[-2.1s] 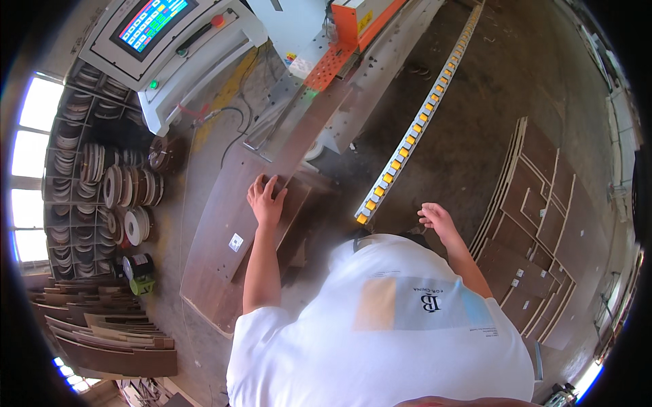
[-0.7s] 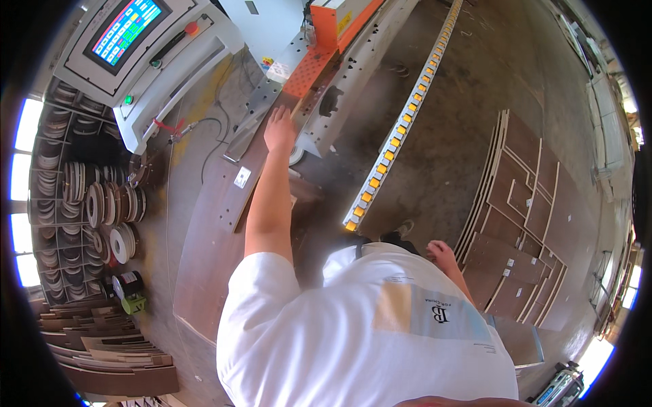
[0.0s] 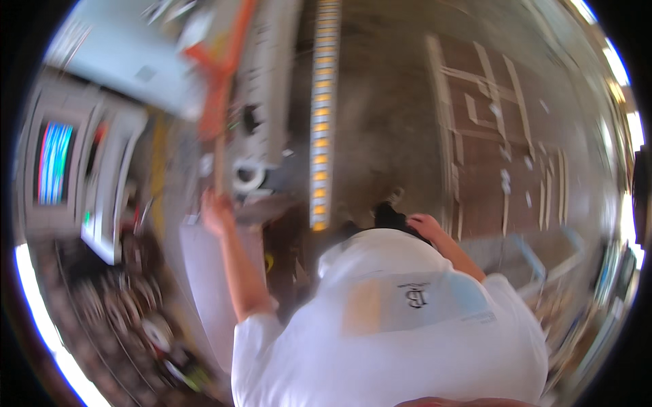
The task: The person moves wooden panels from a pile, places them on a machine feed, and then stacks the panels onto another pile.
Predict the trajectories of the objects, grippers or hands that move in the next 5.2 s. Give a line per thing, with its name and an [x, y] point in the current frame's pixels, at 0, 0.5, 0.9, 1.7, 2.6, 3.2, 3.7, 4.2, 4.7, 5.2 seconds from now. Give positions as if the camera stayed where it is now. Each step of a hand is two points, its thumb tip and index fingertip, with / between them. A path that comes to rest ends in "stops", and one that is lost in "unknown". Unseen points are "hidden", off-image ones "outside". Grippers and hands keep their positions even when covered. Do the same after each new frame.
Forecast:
narrow brown wooden strip with white label: [211, 148] [239, 149] hidden hidden hidden hidden hidden hidden hidden hidden
bundle of long brown wooden strips: [499, 181] [499, 181] [499, 181] [490, 188] [493, 199] [496, 240] [512, 266] [512, 304] [520, 335] [530, 335]
left hand: [219, 196]/[213, 188] [352, 157]/[354, 145] [428, 197]/[429, 189] [440, 192]/[435, 177] [445, 228]/[451, 214] [498, 222]/[496, 235] [523, 264]/[518, 272] [524, 303]/[516, 308] [525, 334]/[517, 334] [527, 334]/[524, 329]
right hand: [411, 222]/[411, 222] [430, 247]/[428, 251] [443, 232]/[440, 231] [440, 219]/[435, 222] [456, 227]/[446, 222] [467, 279]/[457, 288] [458, 326]/[459, 327] [458, 353]/[467, 359] [483, 355]/[484, 362] [498, 351]/[498, 359]

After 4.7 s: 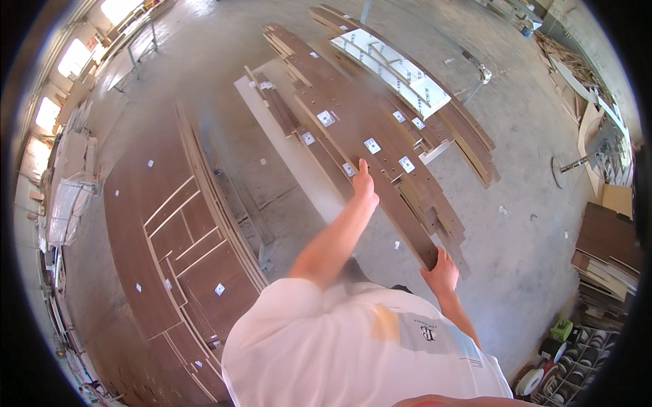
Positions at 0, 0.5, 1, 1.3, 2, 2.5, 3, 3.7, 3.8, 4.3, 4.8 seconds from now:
bundle of long brown wooden strips: [367, 171] [356, 117] [340, 102] [341, 97] [337, 118] [337, 118] [337, 118] [337, 118] [337, 118] [337, 118] hidden
left hand: [360, 159]/[368, 165] [358, 134]/[354, 139] [335, 251]/[332, 248] [322, 272]/[317, 269] [357, 339]/[355, 338] [363, 367]/[360, 365] [364, 398]/[365, 396] outside [294, 406]/[294, 403] [227, 372]/[222, 370] [230, 373]/[224, 371]
right hand: [425, 269]/[437, 248] [412, 205]/[425, 183] [388, 169]/[402, 149] [392, 169]/[402, 147] [379, 178]/[380, 168] [350, 305]/[355, 297] [332, 338]/[337, 332] [277, 373]/[280, 370] [273, 370]/[277, 368] [243, 349]/[247, 348] [193, 305]/[199, 297]

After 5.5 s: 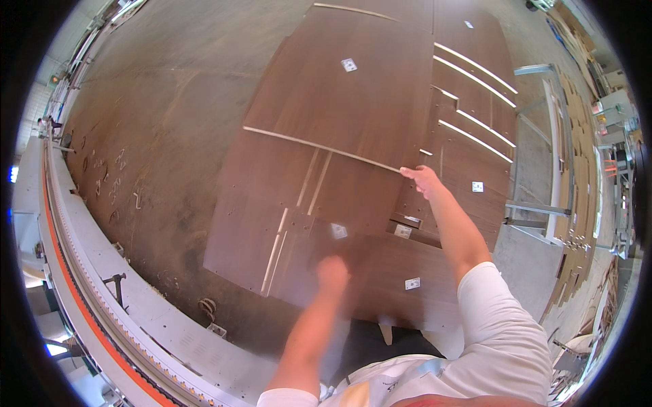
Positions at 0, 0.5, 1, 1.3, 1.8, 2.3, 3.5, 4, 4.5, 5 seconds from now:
wide brown wooden panel: [343, 81] [365, 135] [447, 143] [429, 108] [365, 185] [373, 263] outside outside outside outside
left hand: [350, 276]/[337, 264] [345, 274]/[336, 263] [362, 326]/[358, 319] [361, 311]/[359, 303] [315, 201]/[319, 197] [372, 309]/[371, 304] outside outside outside outside
right hand: [403, 170]/[411, 174] [432, 242]/[430, 232] [546, 222]/[540, 197] [541, 219]/[537, 186] [437, 297]/[434, 279] [477, 271]/[468, 270] [435, 347]/[430, 342] [412, 399]/[411, 390] [401, 404]/[401, 395] [368, 402]/[367, 393]

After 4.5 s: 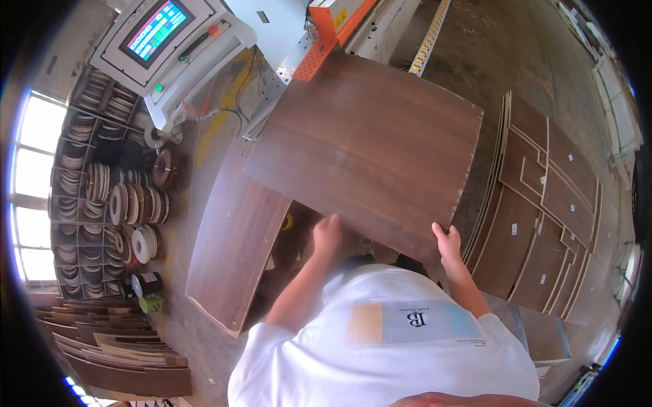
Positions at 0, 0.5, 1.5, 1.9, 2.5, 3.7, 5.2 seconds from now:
wide brown wooden panel: [367, 148] [390, 117] [363, 53] [363, 53] [363, 53] [363, 53] hidden
left hand: [336, 215]/[340, 226] [361, 180]/[361, 192] [411, 206]/[407, 202] [442, 206]/[438, 202] [486, 141]/[484, 140] [492, 59]/[492, 60] [549, 72]/[547, 74]
right hand: [435, 224]/[438, 225] [455, 185]/[453, 187] [452, 277]/[440, 280] [476, 252]/[467, 255] [500, 202]/[493, 205] [514, 107]/[512, 110] [559, 132]/[556, 132]

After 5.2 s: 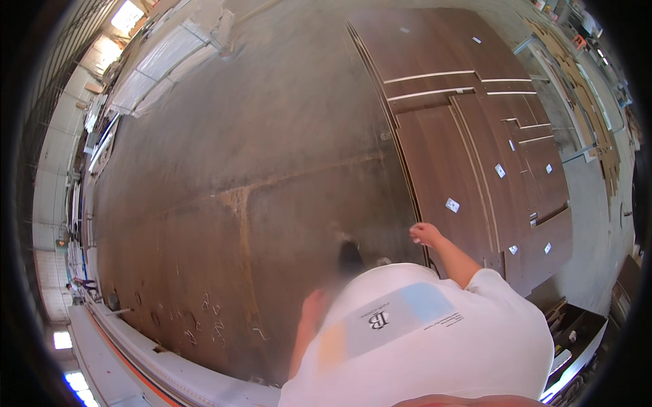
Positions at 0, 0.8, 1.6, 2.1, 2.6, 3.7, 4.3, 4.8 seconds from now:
wide brown wooden panel: [413, 43] [413, 43] [413, 43] [406, 45] [392, 37] [387, 24] [355, 10] [335, 34]
left hand: [328, 296]/[325, 291] [315, 136]/[316, 138] [351, 50]/[351, 52] [355, 40]/[352, 44] [341, 39]/[342, 43] [370, 20]/[375, 29] [355, 47]/[355, 58] [344, 57]/[345, 68]
right hand: [411, 231]/[411, 233] [392, 169]/[392, 173] [397, 154]/[395, 158] [377, 113]/[377, 119] [389, 99]/[410, 92] [397, 2]/[415, 7] outside [323, 62]/[333, 65]

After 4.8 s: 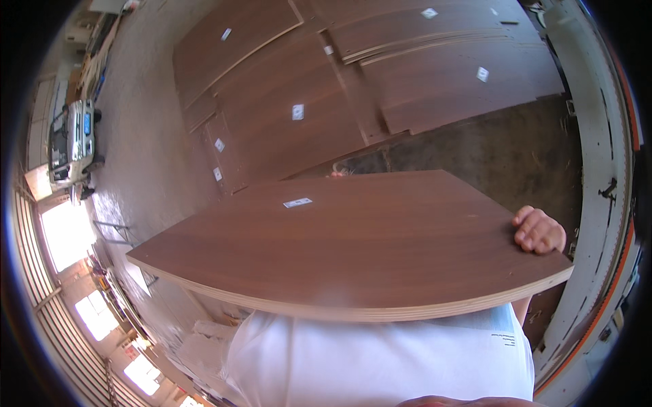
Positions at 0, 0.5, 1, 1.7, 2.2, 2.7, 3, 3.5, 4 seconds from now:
wide brown wooden panel: [346, 244] [510, 219] [579, 153] [626, 183] [613, 159] [608, 145] [609, 123] [596, 77] [575, 35]
left hand: [301, 208]/[312, 205] [448, 156]/[449, 157] [554, 118]/[550, 123] [605, 130]/[603, 133] [605, 118]/[599, 117] [596, 91]/[597, 98] [595, 77]/[590, 79] unknown
right hand: [549, 264]/[537, 249] [610, 254]/[603, 245] [624, 233]/[622, 226] [602, 257]/[593, 255] [592, 207]/[583, 202] [581, 126]/[570, 120] [578, 103]/[566, 96] [563, 48]/[548, 44] outside

